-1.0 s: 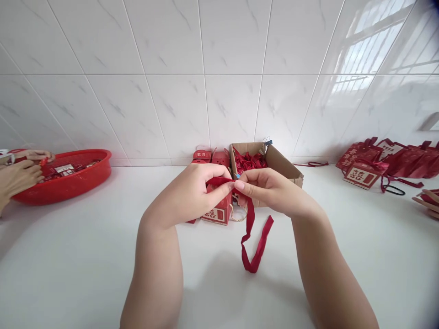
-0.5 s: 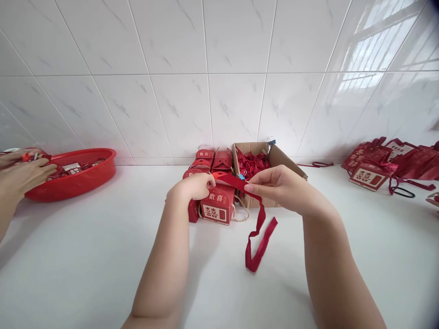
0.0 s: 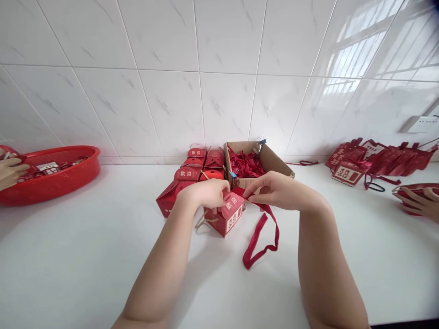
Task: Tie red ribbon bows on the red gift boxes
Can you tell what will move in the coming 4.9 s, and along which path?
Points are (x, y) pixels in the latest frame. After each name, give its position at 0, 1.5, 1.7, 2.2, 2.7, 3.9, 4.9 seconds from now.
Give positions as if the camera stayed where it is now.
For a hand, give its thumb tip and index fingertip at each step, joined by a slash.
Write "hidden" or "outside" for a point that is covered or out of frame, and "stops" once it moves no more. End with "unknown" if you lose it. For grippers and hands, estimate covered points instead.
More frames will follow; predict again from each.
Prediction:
red satin ribbon: (269, 247) (263, 240) (263, 239) (262, 237) (261, 237) (245, 197) (248, 211)
right hand: (252, 201)/(246, 205) (243, 205)/(254, 210) (241, 204)/(255, 208) (242, 195)/(256, 201) (236, 202)/(250, 205) (305, 162)/(300, 167) (225, 193)/(240, 196)

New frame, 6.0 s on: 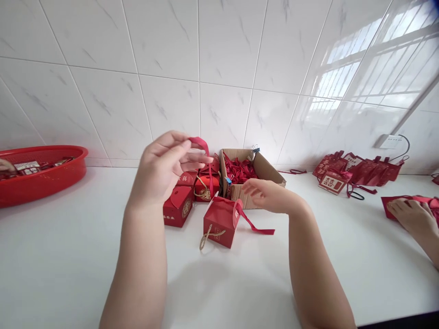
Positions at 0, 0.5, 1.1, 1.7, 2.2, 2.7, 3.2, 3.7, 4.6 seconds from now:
red satin ribbon: (235, 205) (230, 203) (229, 204) (232, 214) (229, 225) (229, 224) (229, 224) (223, 222) (237, 238)
red gift box with rope handle: (221, 222) (221, 222) (224, 225) (228, 238) (224, 247) (223, 248) (223, 247) (222, 245) (232, 267)
left hand: (195, 146)/(194, 146) (176, 136)/(184, 142) (201, 152)/(196, 137) (214, 151)/(204, 131) (221, 156)/(208, 155) (220, 157)/(216, 155) (221, 159)/(217, 157) (213, 156)/(208, 152) (211, 155)/(207, 151)

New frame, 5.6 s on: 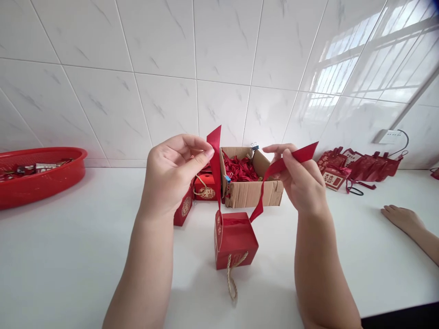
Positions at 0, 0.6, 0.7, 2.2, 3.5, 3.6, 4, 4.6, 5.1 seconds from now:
red satin ribbon: (235, 222) (234, 230) (233, 231) (235, 233) (234, 231) (234, 231) (237, 230) (241, 232) (241, 231)
red gift box with rope handle: (235, 241) (232, 252) (231, 253) (236, 255) (236, 255) (236, 255) (236, 255) (241, 254) (240, 253)
left hand: (213, 154)/(209, 150) (212, 148)/(213, 140) (218, 150)/(218, 139) (233, 155)/(230, 140) (236, 156)/(231, 134) (236, 156)/(231, 134) (234, 155)/(230, 132) (233, 154)/(230, 128) (245, 162)/(243, 133)
right hand: (285, 151)/(271, 152) (290, 148)/(282, 159) (292, 145)/(279, 154) (284, 151)/(276, 150) (232, 230)/(231, 237) (233, 230)/(230, 237) (238, 224)/(234, 229) (288, 154)/(281, 155) (291, 149)/(283, 150)

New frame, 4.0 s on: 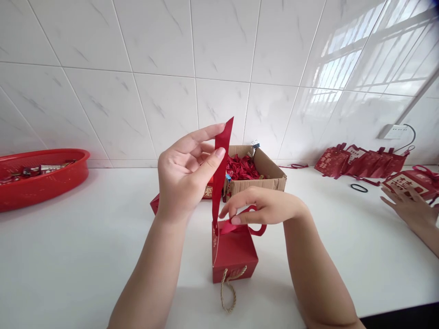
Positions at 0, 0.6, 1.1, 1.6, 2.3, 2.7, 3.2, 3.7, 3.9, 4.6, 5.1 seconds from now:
red satin ribbon: (232, 228) (235, 230) (235, 229) (236, 229) (241, 231) (240, 232) (240, 235) stops
left hand: (228, 152)/(223, 128) (226, 151)/(222, 124) (239, 159)/(236, 129) (236, 158)/(231, 124) (238, 159)/(229, 124) (239, 160)/(232, 128) (246, 166)/(244, 136) (251, 175)/(237, 129) (251, 175)/(237, 130) (252, 173)/(248, 161) (242, 182)/(228, 201)
right hand: (234, 222)/(231, 228) (283, 150)/(276, 151) (286, 145)/(278, 146) (289, 146)/(278, 148) (294, 145)/(279, 151) (292, 145)/(281, 148) (272, 152)/(263, 154) (251, 176)/(240, 173) (253, 170)/(244, 174) (253, 167)/(245, 171) (257, 188)/(247, 188)

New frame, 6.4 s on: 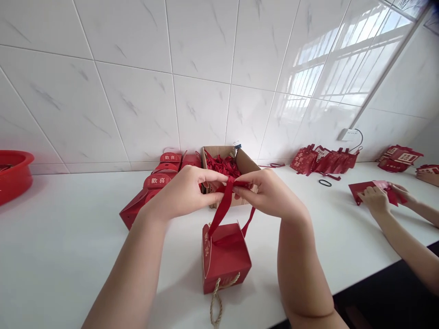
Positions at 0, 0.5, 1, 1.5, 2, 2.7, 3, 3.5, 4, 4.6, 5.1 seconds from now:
red satin ribbon: (223, 207) (221, 202) (228, 195) (228, 222) (228, 232) (225, 235) (225, 236) (225, 236) (224, 238) (227, 239) (229, 244)
red gift box with rope handle: (226, 259) (227, 254) (236, 272) (235, 291) (229, 286) (227, 265) (227, 262) (228, 262) (227, 262) (229, 263) (231, 270)
left hand: (228, 193)/(237, 184) (219, 187)/(227, 190) (226, 190)/(228, 194) (166, 214)/(170, 210) (158, 236)/(160, 242) (167, 252)/(151, 265) (161, 253)/(147, 267) (153, 244)/(139, 260) (152, 245)/(137, 258) (148, 242)/(130, 255) (207, 254)/(206, 234)
right hand: (237, 191)/(229, 198) (240, 192)/(227, 200) (252, 202)/(244, 211) (279, 217)/(271, 219) (286, 218)/(280, 221) (280, 245)/(277, 246) (289, 246)/(287, 247) (292, 247)/(291, 249) (295, 247)/(295, 250) (299, 245)/(300, 250) (258, 246)/(250, 230)

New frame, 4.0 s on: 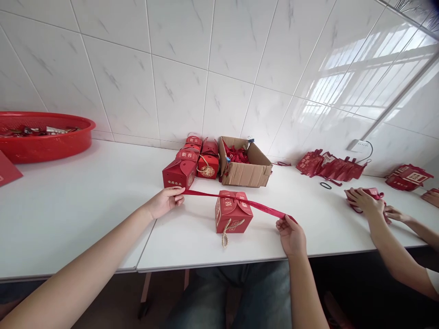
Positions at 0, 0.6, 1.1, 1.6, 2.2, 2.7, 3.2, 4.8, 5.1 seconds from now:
red gift box with rope handle: (233, 213) (235, 213) (237, 212) (238, 210) (238, 211) (239, 212) (239, 205) (237, 207) (237, 208)
left hand: (185, 191)/(175, 197) (183, 188)/(172, 193) (223, 199)/(223, 189) (236, 198)/(232, 192) (228, 192)/(221, 190) (241, 226)/(236, 196) (235, 211)/(231, 187) (218, 195)/(209, 198) (218, 197)/(211, 199)
right hand: (285, 216)/(284, 219) (287, 215)/(288, 219) (258, 202)/(253, 194) (239, 208)/(235, 190) (246, 193)/(248, 192) (244, 217)/(238, 197) (241, 206)/(240, 196) (248, 197)/(258, 204) (248, 199)/(257, 204)

